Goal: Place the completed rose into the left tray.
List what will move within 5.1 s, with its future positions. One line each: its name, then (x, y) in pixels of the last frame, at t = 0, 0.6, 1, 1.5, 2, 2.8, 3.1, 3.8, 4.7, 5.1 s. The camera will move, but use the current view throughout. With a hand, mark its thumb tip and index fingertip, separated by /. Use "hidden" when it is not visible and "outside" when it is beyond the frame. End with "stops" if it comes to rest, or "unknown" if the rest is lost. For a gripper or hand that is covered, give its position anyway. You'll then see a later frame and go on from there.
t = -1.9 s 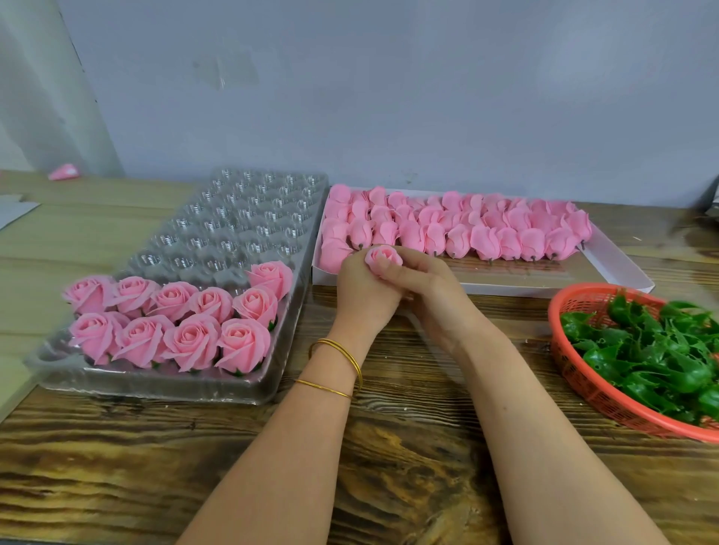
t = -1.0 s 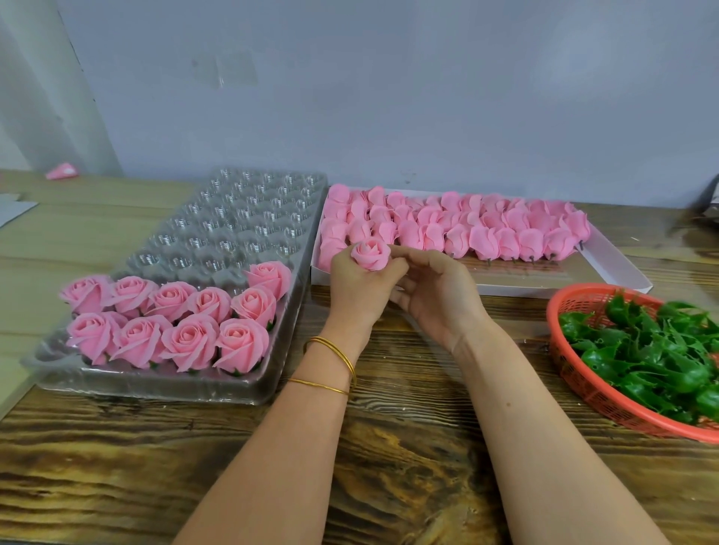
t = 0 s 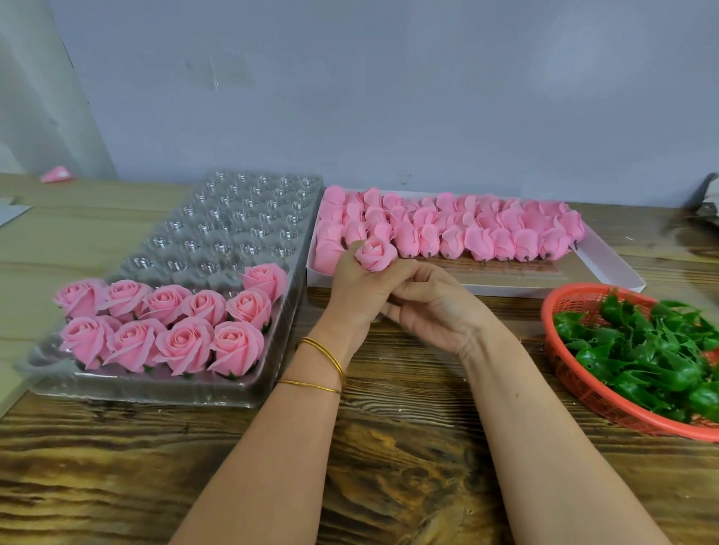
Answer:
pink rose with green base: (375, 254) (382, 261) (381, 258) (378, 254) (385, 262) hidden hidden hidden (218, 235) hidden
left hand: (413, 265)/(400, 264) (421, 273)/(399, 262) (420, 262)/(412, 228) (410, 238)/(392, 211) (398, 246)/(402, 234) (393, 256)/(398, 250) (390, 257)/(395, 259) (373, 233)/(380, 245) (235, 220)/(235, 237) (242, 264)/(235, 277)
right hand: (383, 286)/(367, 267) (385, 293)/(366, 268) (381, 287)/(371, 268) (386, 274)/(382, 255) (396, 287)/(380, 269) (392, 277)/(387, 262) (391, 281)/(397, 260) (391, 273)/(403, 244) stops

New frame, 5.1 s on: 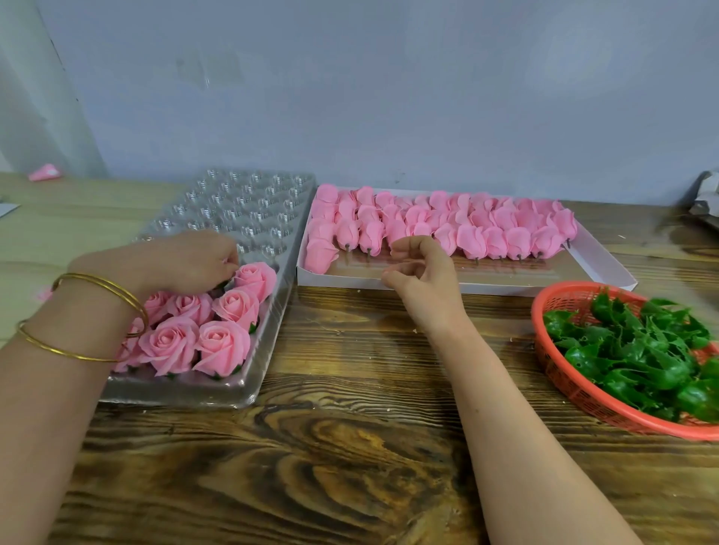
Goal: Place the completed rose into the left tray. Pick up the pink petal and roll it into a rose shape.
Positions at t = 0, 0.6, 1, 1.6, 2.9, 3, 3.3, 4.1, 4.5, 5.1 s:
left hand: (231, 263)/(224, 276) (211, 270)/(213, 275) (210, 276)/(213, 275) (231, 282)/(239, 248) (323, 227)/(318, 235) (341, 241)/(337, 248) (345, 253)/(337, 240) (331, 258)/(327, 245) (335, 253)/(332, 237) (330, 248)/(326, 239)
right hand: (384, 274)/(392, 245) (384, 274)/(387, 249) (384, 277)/(384, 254) (383, 278)/(382, 257) (384, 277)/(383, 258) (386, 279)/(383, 259) (386, 278)/(383, 257) stops

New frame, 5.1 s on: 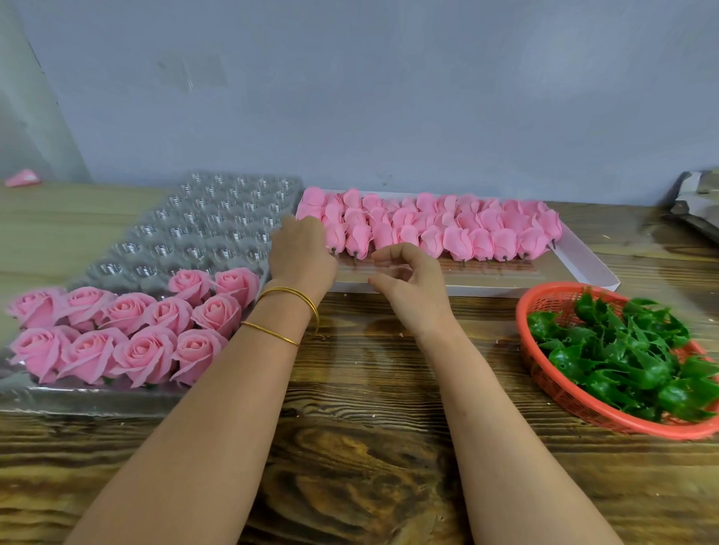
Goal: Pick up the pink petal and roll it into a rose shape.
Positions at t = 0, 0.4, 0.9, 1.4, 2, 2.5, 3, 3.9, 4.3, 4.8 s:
pink rose bud: hidden (335, 237) (360, 251) (360, 258) (347, 256) (348, 260) (344, 259) (355, 274) (334, 258) (343, 260)
left hand: (315, 252)/(311, 243) (333, 240)/(335, 226) (363, 260)/(361, 240) (365, 267)/(360, 246) (384, 272)/(375, 254) (386, 269)/(379, 257) (373, 257)/(373, 264) (380, 270)/(382, 273) (371, 247)/(371, 255) (382, 253)/(382, 250)
right hand: (371, 279)/(371, 259) (371, 283)/(368, 264) (367, 282)/(367, 264) (355, 278)/(367, 264) (350, 287)/(353, 260) (354, 296)/(341, 260) (350, 294)/(358, 252) (349, 266)/(353, 256) (363, 295)/(357, 260) (342, 301)/(357, 251)

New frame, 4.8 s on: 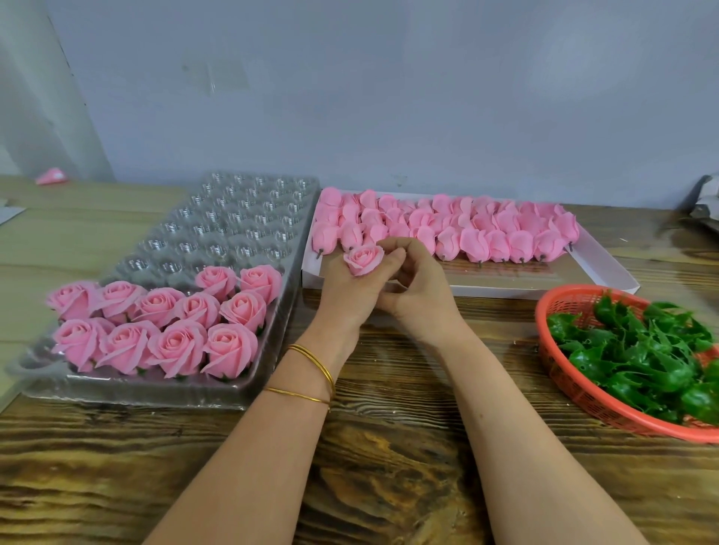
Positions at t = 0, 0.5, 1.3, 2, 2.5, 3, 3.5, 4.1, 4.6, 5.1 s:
pink rose bud: (364, 260) (360, 265) (364, 266) (360, 266) (364, 265) (371, 272) (372, 273) (367, 268) (359, 261) (359, 262)
left hand: (404, 252)/(403, 250) (401, 253)/(403, 264) (410, 262)/(402, 267) (399, 249)/(401, 260) (397, 256)/(401, 266) (397, 259)/(402, 277) (401, 259)/(402, 277) (388, 249)/(380, 277) (395, 241)/(387, 261) (393, 248)/(390, 267)
right hand: (362, 299)/(377, 251) (363, 301)/(364, 265) (361, 305)/(369, 258) (359, 305)/(364, 262) (366, 304)/(374, 251) (374, 262)/(375, 254) (361, 275)/(372, 257) (393, 269)/(373, 262) (366, 298)/(363, 264) (364, 299)/(351, 262)

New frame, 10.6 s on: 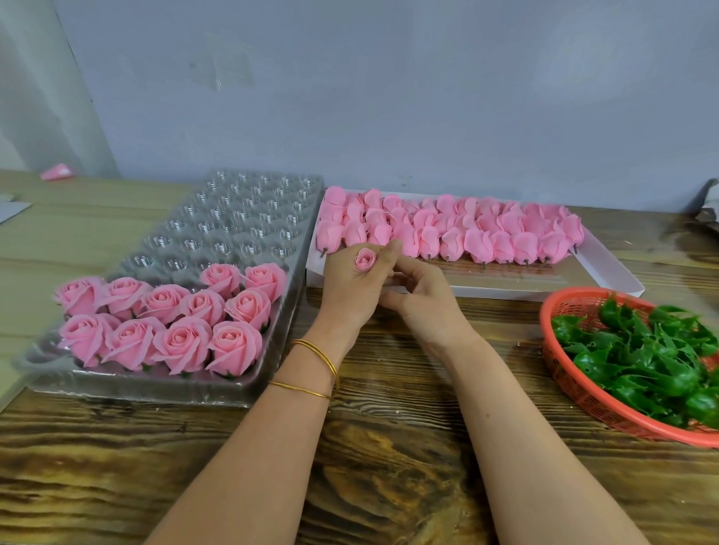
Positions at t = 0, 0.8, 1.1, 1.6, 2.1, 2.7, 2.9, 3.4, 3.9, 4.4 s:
pink rose bud: (365, 260) (374, 275) (374, 275) (375, 273) (375, 274) (351, 255) (356, 257) (359, 259) (348, 257) (357, 256)
left hand: (399, 240)/(404, 264) (403, 254)/(397, 280) (403, 254)/(400, 281) (406, 254)/(403, 279) (406, 254)/(417, 263) (371, 229)/(379, 269) (377, 228)/(387, 268) (389, 235)/(389, 272) (370, 225)/(380, 269) (389, 229)/(386, 269)
right hand: (370, 294)/(361, 263) (373, 266)/(383, 259) (374, 266)/(378, 259) (376, 266)/(379, 259) (373, 268)/(376, 262) (365, 297)/(372, 266) (362, 297)/(376, 256) (369, 292)/(380, 249) (363, 302)/(373, 253) (362, 296)/(373, 254)

